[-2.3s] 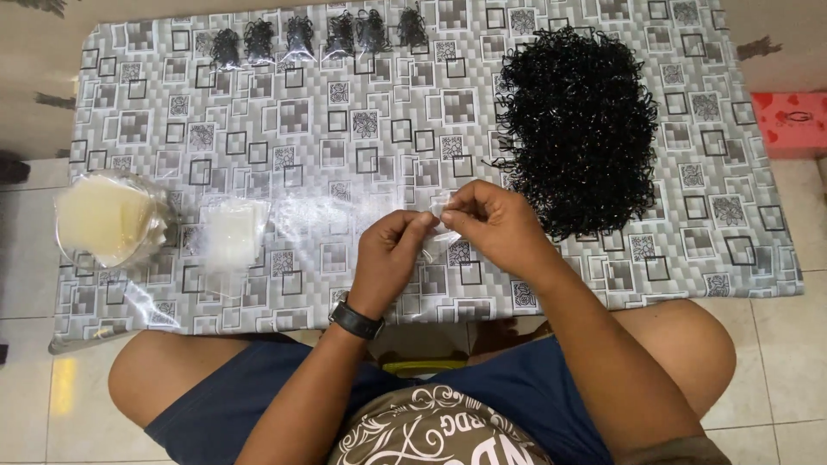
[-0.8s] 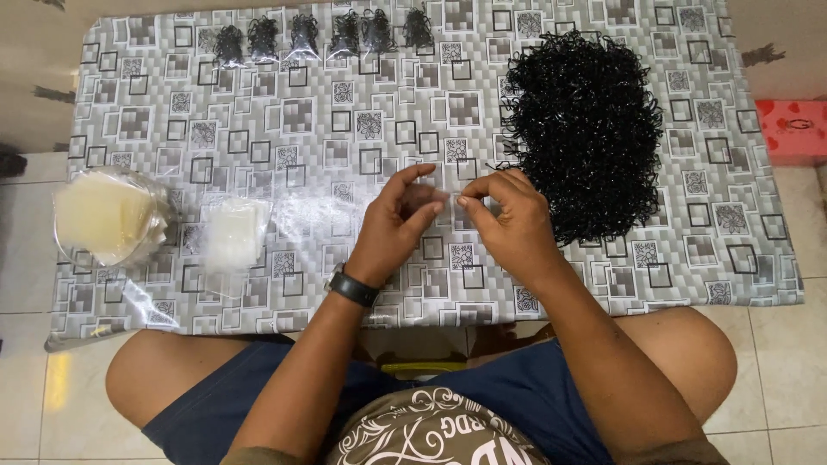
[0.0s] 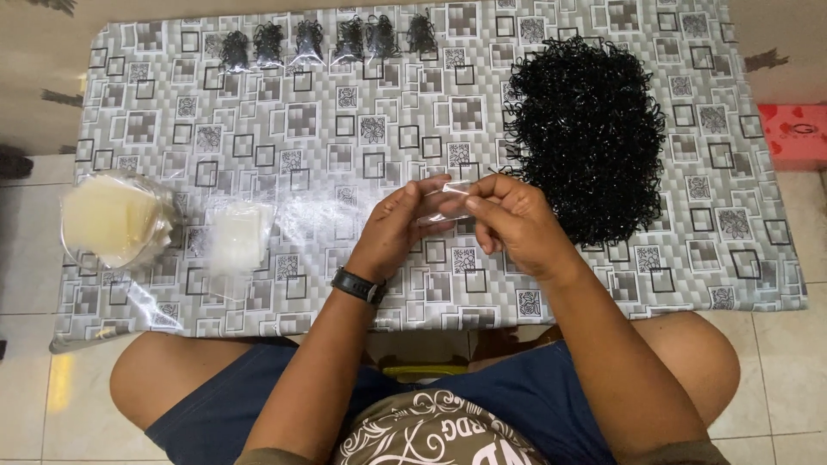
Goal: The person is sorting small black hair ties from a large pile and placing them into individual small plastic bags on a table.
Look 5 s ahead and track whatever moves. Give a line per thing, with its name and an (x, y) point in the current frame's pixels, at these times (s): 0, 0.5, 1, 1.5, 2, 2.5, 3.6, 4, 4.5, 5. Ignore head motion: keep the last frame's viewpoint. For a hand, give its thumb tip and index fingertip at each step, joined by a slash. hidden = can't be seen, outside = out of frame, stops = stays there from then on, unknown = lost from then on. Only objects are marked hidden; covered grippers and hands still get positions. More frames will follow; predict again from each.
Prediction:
small clear plastic bag: (442, 203) (445, 203) (447, 208) (420, 196) (431, 206) (429, 205) (422, 187) (431, 191) stops
pinch of black hair ties: hidden hidden hidden hidden (488, 165) (461, 184) (420, 186) hidden hidden hidden
pinch of black hair ties: hidden hidden hidden hidden hidden hidden hidden (477, 158) (462, 168) (465, 171)
left hand: (412, 182)/(447, 178) (431, 197)/(421, 153) (455, 219)/(453, 179) (439, 207)/(415, 168) (450, 215)/(428, 173) (451, 215)/(430, 174) (442, 196)/(416, 155) (454, 205)/(433, 160) stops
right hand: (468, 201)/(461, 192) (472, 202)/(449, 193) (465, 222)/(447, 193) (543, 174)/(543, 165) (493, 168)/(499, 154) (466, 184)/(464, 174) (540, 178)/(532, 171) (481, 162)/(484, 153) (470, 169)/(469, 163) (485, 160)/(474, 152)

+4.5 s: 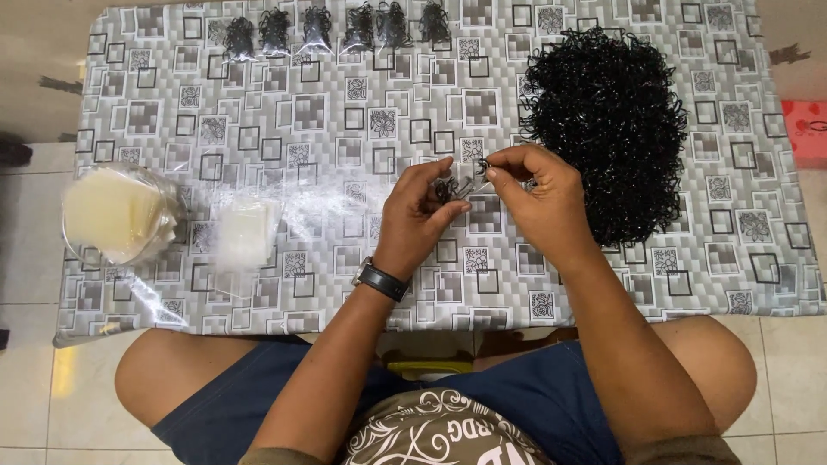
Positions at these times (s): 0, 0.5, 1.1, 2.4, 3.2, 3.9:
small clear plastic bag: (452, 189) (450, 186) (452, 185) (457, 191) (460, 200) (465, 203)
left hand: (466, 203)/(447, 159) (466, 202)/(445, 157) (464, 202)/(442, 155) (470, 208)/(446, 157) (469, 208)/(469, 195) (471, 220)/(474, 189)
right hand: (489, 169)/(488, 163) (505, 161)/(494, 152) (546, 171)/(542, 161) (484, 175)/(477, 168) (492, 181)/(481, 161) (540, 163)/(538, 151)

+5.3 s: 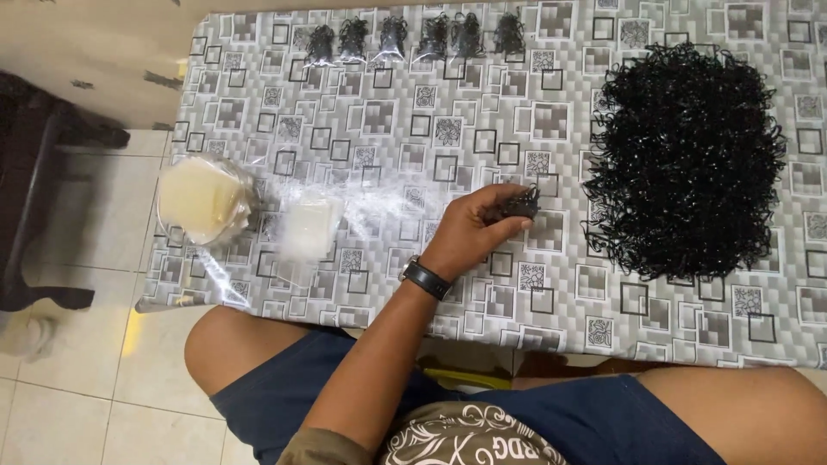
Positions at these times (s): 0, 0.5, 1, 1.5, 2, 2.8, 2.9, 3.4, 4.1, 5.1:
small clear plastic bag: (519, 204) (517, 203) (528, 211) (528, 214) (516, 201) (530, 215) (532, 215) (532, 213) (499, 191) (497, 193)
pinch of black hair ties: hidden hidden (584, 188) (538, 201) (523, 190) hidden hidden hidden hidden hidden
pinch of black hair ties: hidden hidden hidden hidden (584, 192) (540, 202) (540, 204) (540, 203) hidden hidden
left hand: (526, 221)/(524, 186) (518, 210)/(521, 198) (526, 224)/(530, 206) (526, 225)/(532, 206) (518, 221)/(519, 197) (530, 227)/(532, 213) (529, 227)/(531, 214) (530, 225)/(532, 212) (509, 205)/(507, 188) (505, 199)/(499, 180)
right hand: (749, 464)/(748, 434) (611, 205)/(619, 178) (592, 185)/(595, 177) (550, 200)/(539, 202) (581, 207)/(587, 183) (556, 206)/(544, 202) (557, 207)/(542, 203) (554, 197)/(540, 190) (546, 234)/(540, 204) (533, 199)/(546, 180)

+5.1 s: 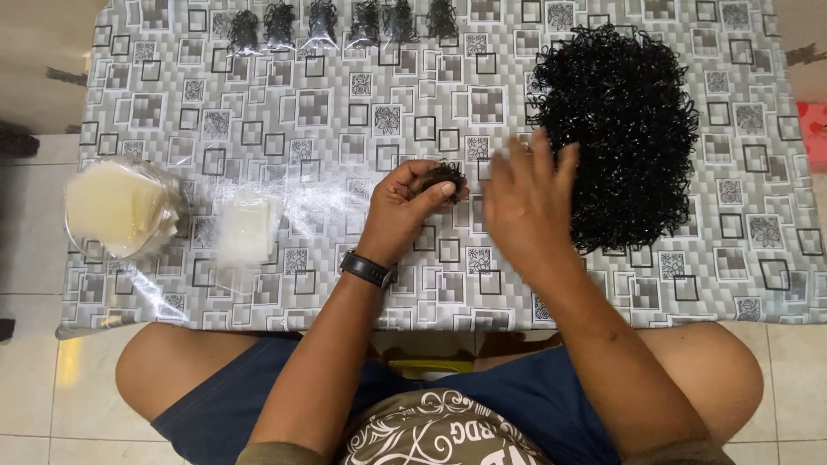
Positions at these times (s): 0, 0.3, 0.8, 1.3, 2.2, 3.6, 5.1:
small clear plastic bag: (445, 180) (414, 162) (248, 78) (242, 68) stops
left hand: (454, 185)/(447, 166) (416, 160)/(411, 151) (258, 79)/(232, 60) (255, 77)/(222, 48) (259, 113)/(252, 93) (289, 150)/(255, 124) (198, 230)/(197, 228)
right hand: (482, 184)/(493, 164) (445, 209)/(453, 176) (447, 211)/(453, 180) (448, 209)/(453, 177) (449, 208)/(454, 178) (454, 206)/(457, 178) (605, 151)/(601, 140)

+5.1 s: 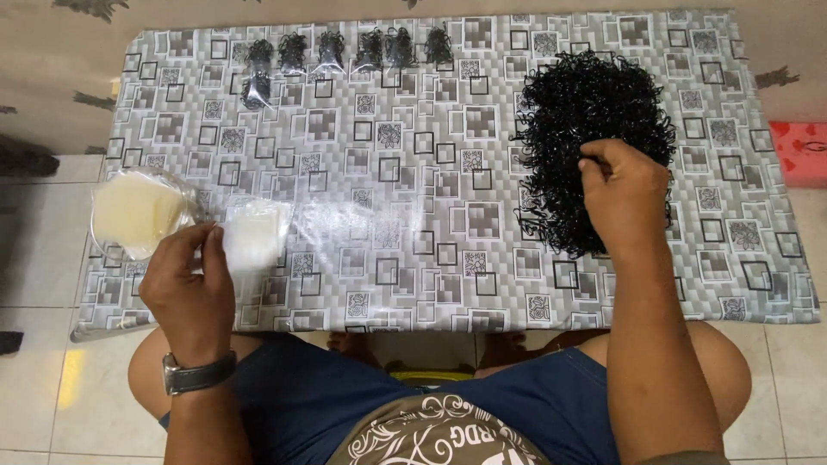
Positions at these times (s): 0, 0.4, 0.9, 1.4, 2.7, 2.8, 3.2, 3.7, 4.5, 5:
small clear plastic bag: (235, 235) (409, 241) (440, 244) (428, 224) (431, 231) (430, 231) (433, 208) (467, 196) (443, 193) (455, 196)
pinch of black hair ties: hidden hidden hidden hidden hidden hidden (503, 176) (482, 183) (441, 193) hidden
left hand: (213, 231)/(212, 229) (395, 226)/(401, 232) (433, 233)/(438, 239) (435, 235)/(414, 199) (450, 237)/(432, 197) (451, 236)/(431, 198) (458, 221)/(440, 181) (472, 214)/(463, 168) (457, 203)/(441, 159) (469, 210)/(456, 165)
right hand: (586, 161)/(581, 150) (461, 243)/(451, 207) (454, 226)/(446, 226) (459, 222)/(456, 222) (528, 189)/(541, 163) (546, 192)/(555, 171) (510, 183)/(509, 172) (492, 178)/(482, 176) (554, 183)/(561, 165) (530, 164)/(532, 152)

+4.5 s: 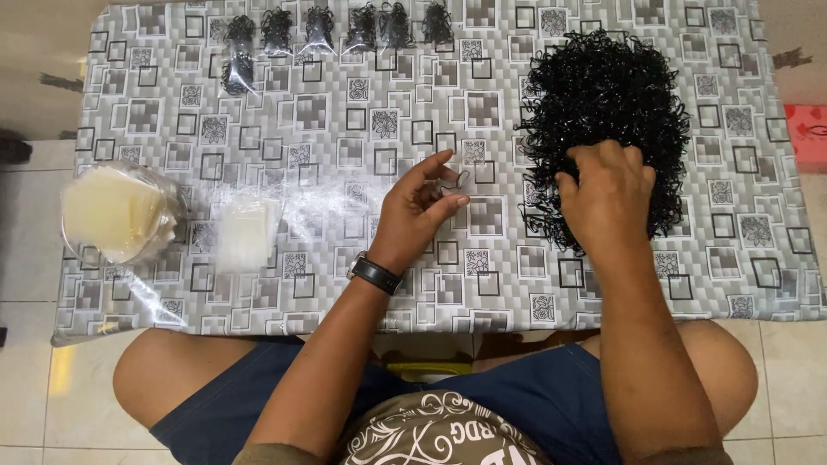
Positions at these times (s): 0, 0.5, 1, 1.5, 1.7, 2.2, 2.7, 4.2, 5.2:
small clear plastic bag: (448, 189) (461, 192) (461, 191) (455, 187) (453, 185) (448, 182) (451, 185) (427, 201) (455, 215)
pinch of black hair ties: hidden (516, 177) (489, 171) (496, 193) (498, 186) hidden hidden hidden hidden
left hand: (463, 199)/(446, 151) (476, 207)/(462, 159) (476, 208)/(466, 159) (471, 202)/(456, 156) (464, 197)/(446, 150) (461, 196)/(443, 149) (467, 203)/(454, 155) (441, 215)/(416, 166) (475, 234)/(452, 183)
right hand: (564, 176)/(573, 157) (542, 159)/(545, 146) (495, 167)/(494, 160) (517, 169)/(512, 154) (495, 207)/(497, 181) (491, 191)/(487, 179) (593, 168)/(595, 161) (473, 209)/(470, 195) (510, 185)/(511, 170)

